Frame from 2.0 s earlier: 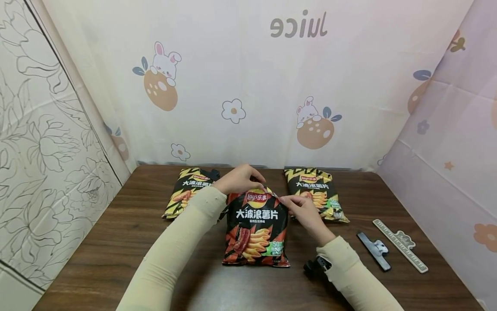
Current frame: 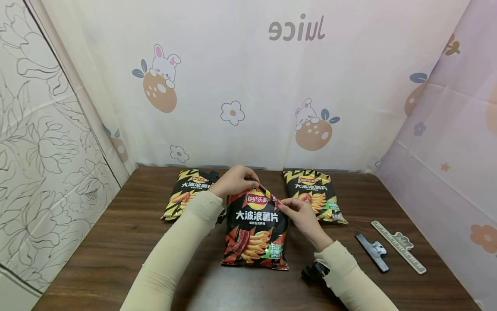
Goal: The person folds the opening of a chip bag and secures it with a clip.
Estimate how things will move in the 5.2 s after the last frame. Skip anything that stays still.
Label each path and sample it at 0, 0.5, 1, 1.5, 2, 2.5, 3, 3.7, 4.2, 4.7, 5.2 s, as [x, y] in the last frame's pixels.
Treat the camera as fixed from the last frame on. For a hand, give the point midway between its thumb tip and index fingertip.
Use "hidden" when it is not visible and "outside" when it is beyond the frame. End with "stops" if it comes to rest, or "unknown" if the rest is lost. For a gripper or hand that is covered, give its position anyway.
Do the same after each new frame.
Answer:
right hand: [285, 206] [287, 206] [303, 205] [330, 208] [354, 216] [377, 228] [385, 244] [384, 252] [384, 252] [384, 251] [386, 247]

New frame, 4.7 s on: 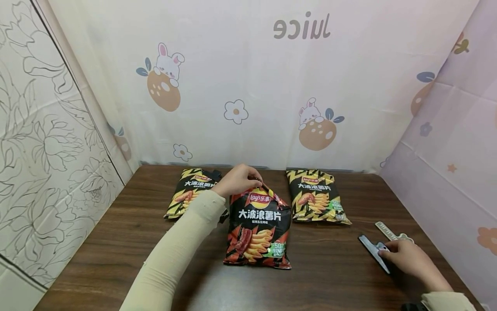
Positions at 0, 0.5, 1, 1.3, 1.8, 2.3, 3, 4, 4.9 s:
black bag clip: [376, 253] [375, 253] [374, 251] [370, 243] [361, 228] [347, 212] [323, 200] [301, 194] [289, 193]
right hand: [389, 253] [390, 249] [389, 245] [387, 237] [377, 220] [362, 206] [337, 193] [314, 184] [301, 184]

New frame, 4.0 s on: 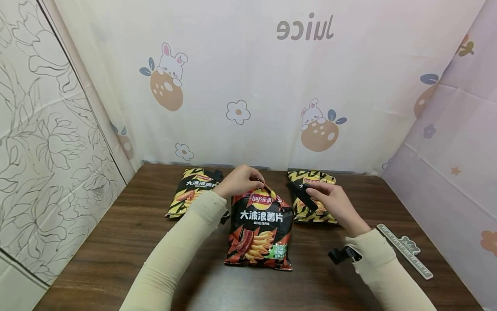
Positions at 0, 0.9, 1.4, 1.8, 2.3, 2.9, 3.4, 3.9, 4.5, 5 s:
black bag clip: [303, 195] [290, 194] [286, 194] [285, 193] [282, 192] stops
left hand: [272, 186] [273, 187] [274, 186] [273, 186] [273, 185] [273, 183] [273, 182] [270, 179] [254, 173] [244, 180]
right hand: [315, 185] [303, 185] [298, 186] [296, 185] [295, 185] [292, 186] stops

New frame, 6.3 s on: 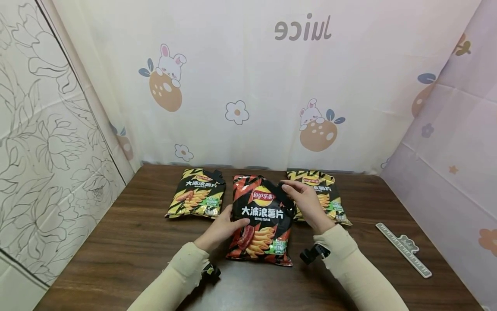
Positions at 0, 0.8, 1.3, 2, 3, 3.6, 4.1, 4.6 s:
red and black chip bag: [261, 220] [261, 220] [261, 220] [262, 219] [262, 212] [261, 206] [260, 201] [259, 197]
black bag clip: [279, 192] [278, 192] [278, 192] [279, 191] [277, 186] [277, 181] [275, 179] [274, 177]
left hand: [253, 214] [251, 212] [252, 213] [253, 212] [252, 205] [251, 198] [249, 196] [248, 192]
right hand: [289, 183] [293, 184] [301, 196] [292, 211] [291, 205] [290, 201] [289, 197] [288, 193]

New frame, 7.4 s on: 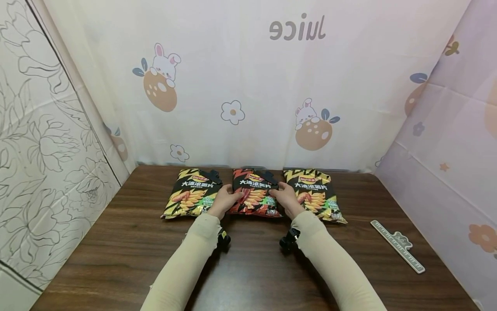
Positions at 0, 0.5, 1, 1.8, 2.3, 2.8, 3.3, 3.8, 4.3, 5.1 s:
left hand: [244, 189] [245, 186] [256, 182] [288, 189] [300, 193] [303, 196] [305, 197] stops
right hand: [283, 186] [285, 183] [296, 180] [336, 182] [350, 187] [349, 193] [345, 195] [345, 196] unknown

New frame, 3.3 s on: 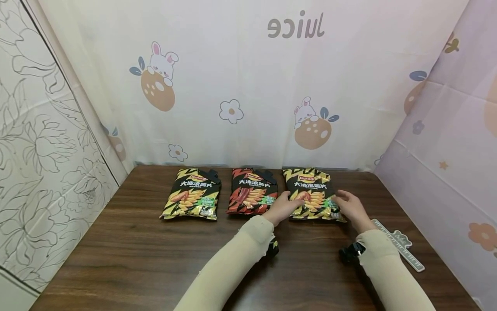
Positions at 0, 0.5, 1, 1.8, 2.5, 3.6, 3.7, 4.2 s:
yellow and black chip bag: [311, 194] [312, 193] [312, 193] [316, 195] [317, 198] [320, 206] [320, 206] [317, 210]
left hand: [305, 196] [305, 196] [306, 195] [307, 198] [310, 201] [310, 208] [309, 208] [303, 208]

